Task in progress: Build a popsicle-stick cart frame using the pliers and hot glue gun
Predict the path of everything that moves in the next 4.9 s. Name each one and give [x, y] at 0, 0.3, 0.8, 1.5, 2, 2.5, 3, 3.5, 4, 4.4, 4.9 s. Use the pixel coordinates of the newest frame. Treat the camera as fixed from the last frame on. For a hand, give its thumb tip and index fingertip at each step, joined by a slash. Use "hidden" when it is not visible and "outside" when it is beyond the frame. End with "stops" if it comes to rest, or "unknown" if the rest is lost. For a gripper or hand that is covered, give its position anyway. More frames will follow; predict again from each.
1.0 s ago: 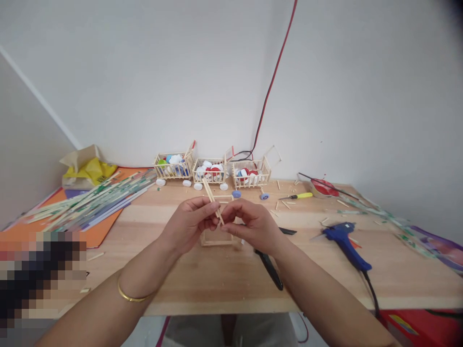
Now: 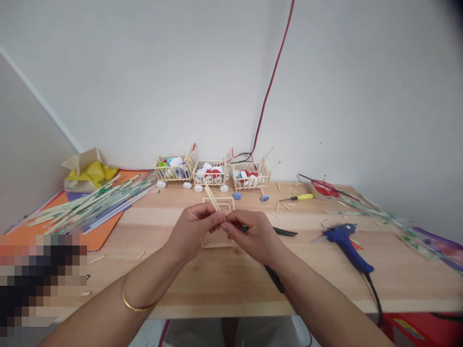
black cutting pliers: [271, 270] [271, 270] [271, 270] [271, 270] [262, 242] [285, 231] [248, 220] [239, 222] [241, 224] [246, 226] [245, 223]
short wooden stick: [211, 199] [213, 205] [211, 213] [212, 212] [207, 200] [211, 202] [217, 206] [220, 208] [221, 211] [226, 217] [225, 218]
short wooden stick: [215, 201] [216, 208] [214, 216] [215, 214] [209, 201] hidden hidden hidden hidden hidden hidden
left hand: [228, 215]/[221, 224] [215, 203]/[220, 203] [215, 203]/[216, 207] [217, 208]/[218, 216] [208, 205]/[211, 209] [211, 207]/[212, 218] [214, 213]/[218, 214] [214, 217]/[224, 210] [218, 221]/[224, 219] [224, 226]/[231, 221] [221, 224]/[229, 225]
right hand: [224, 225]/[222, 232] [224, 229]/[226, 239] [221, 237]/[222, 241] [224, 243]/[227, 234] [268, 258]/[267, 230] [294, 251]/[273, 226] [253, 235]/[248, 209] [245, 237]/[241, 216] [239, 241]/[249, 229] [243, 241]/[254, 237] [243, 239]/[255, 234]

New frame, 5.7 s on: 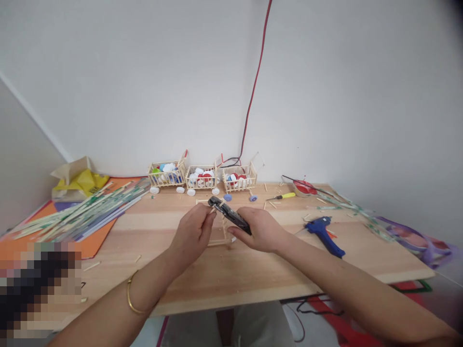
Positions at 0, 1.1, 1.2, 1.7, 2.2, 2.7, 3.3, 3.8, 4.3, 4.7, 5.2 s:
short wooden stick: [213, 211] [209, 211] [207, 210] [207, 211] [205, 210] hidden hidden hidden hidden [199, 213] [198, 211]
left hand: [212, 214]/[214, 222] [213, 214]/[213, 215] [211, 212]/[211, 216] [209, 213]/[208, 223] [207, 212]/[208, 220] [202, 212]/[207, 211] [206, 213]/[208, 220] [208, 214]/[208, 223] [208, 214]/[208, 223] [216, 214]/[210, 203] [214, 212]/[210, 204]
right hand: [231, 229]/[242, 227] [229, 230]/[241, 229] [227, 228]/[240, 228] [226, 231]/[236, 224] [225, 233]/[235, 225] [221, 236]/[232, 233] [233, 235]/[231, 228] [226, 234]/[237, 229] [228, 233]/[238, 228] [226, 229]/[242, 225] [233, 235]/[239, 230]

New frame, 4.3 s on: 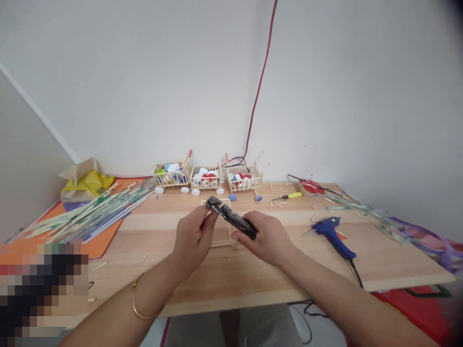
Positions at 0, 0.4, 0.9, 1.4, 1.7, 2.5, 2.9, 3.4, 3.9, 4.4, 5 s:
black cutting pliers: [233, 218] [231, 213] [230, 217] [237, 216] [243, 214] [258, 214] [256, 211] [269, 215] [272, 208] stops
short wooden stick: hidden [204, 214] [202, 212] [214, 210] [223, 210] [240, 207] [238, 206] [196, 185] [216, 203] stops
short wooden stick: hidden hidden hidden hidden [225, 212] [243, 208] [242, 206] [204, 185] [203, 206] [190, 199] [193, 201]
left hand: [213, 215]/[213, 224] [221, 215]/[214, 203] [218, 213]/[215, 205] [222, 213]/[223, 205] [223, 214]/[222, 227] [240, 210]/[238, 222] [240, 208]/[236, 220] [209, 191]/[208, 194] [215, 206]/[214, 208] [200, 199]/[199, 206] [201, 203]/[197, 212]
right hand: [233, 234]/[243, 229] [231, 230]/[247, 226] [238, 236]/[244, 231] [239, 228]/[253, 233] [244, 228]/[257, 237] [258, 227]/[265, 239] [256, 224]/[265, 236] [269, 227]/[278, 217] [237, 202]/[233, 199] [235, 201]/[233, 203] [230, 203]/[229, 203]

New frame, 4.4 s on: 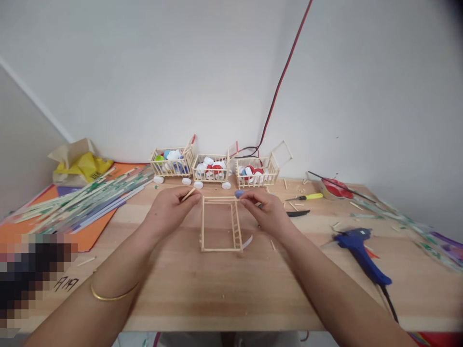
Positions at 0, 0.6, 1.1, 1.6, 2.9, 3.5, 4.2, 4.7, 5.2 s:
short wooden stick: [189, 195] [192, 197] [192, 197] [192, 197] [189, 197] [189, 198] [190, 196] [189, 196] [181, 179]
left hand: [200, 196]/[199, 203] [201, 201]/[196, 210] [200, 203]/[199, 208] [201, 203]/[199, 207] [202, 203]/[199, 205] [202, 204]/[199, 207] [199, 202]/[198, 205] [200, 202]/[198, 204] [184, 189]/[192, 181]
right hand: [243, 201]/[240, 203] [236, 203]/[235, 202] [236, 203]/[234, 202] [235, 203]/[234, 203] [236, 204]/[234, 201] [237, 203]/[235, 203] [237, 202]/[234, 201] [238, 202]/[235, 201] [249, 195]/[245, 192]

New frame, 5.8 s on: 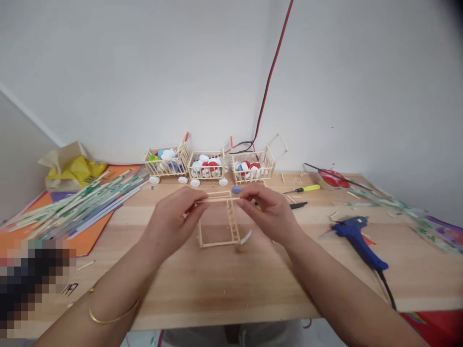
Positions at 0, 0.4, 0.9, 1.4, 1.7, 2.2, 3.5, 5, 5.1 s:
left hand: [206, 205]/[210, 199] [203, 205]/[208, 207] [202, 205]/[203, 207] [197, 205]/[201, 205] [196, 205]/[200, 207] [196, 205]/[201, 207] [194, 207]/[198, 208] [180, 180]/[174, 199] [177, 179]/[172, 194]
right hand: [240, 203]/[240, 205] [237, 202]/[236, 206] [238, 201]/[237, 204] [236, 203]/[235, 205] [236, 203]/[234, 205] [236, 203]/[234, 204] [236, 202]/[234, 202] [247, 189]/[246, 192] [247, 189]/[246, 192]

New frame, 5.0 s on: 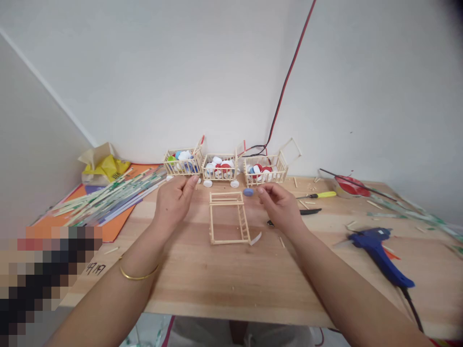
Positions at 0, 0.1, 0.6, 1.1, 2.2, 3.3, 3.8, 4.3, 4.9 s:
pair of long bamboo chopsticks: hidden hidden hidden hidden [166, 190] [280, 187] [287, 177] [296, 193] [272, 186]
clear and green chopstick wrapper: hidden hidden hidden hidden [167, 190] [233, 208] [144, 231] hidden hidden
left hand: [196, 179]/[189, 196] [193, 177]/[188, 192] [149, 168]/[148, 171] [108, 187]/[103, 191] [173, 199]/[176, 201] [224, 222]/[215, 236] [135, 251]/[119, 266] [154, 260]/[152, 256] [226, 206]/[222, 207]
right hand: [258, 190]/[257, 193] [259, 191]/[258, 193] [258, 195]/[255, 196] [258, 194]/[255, 195] [256, 195]/[253, 196] [326, 167]/[303, 173] [330, 161]/[318, 167] [319, 167]/[304, 176] [266, 198]/[275, 206]

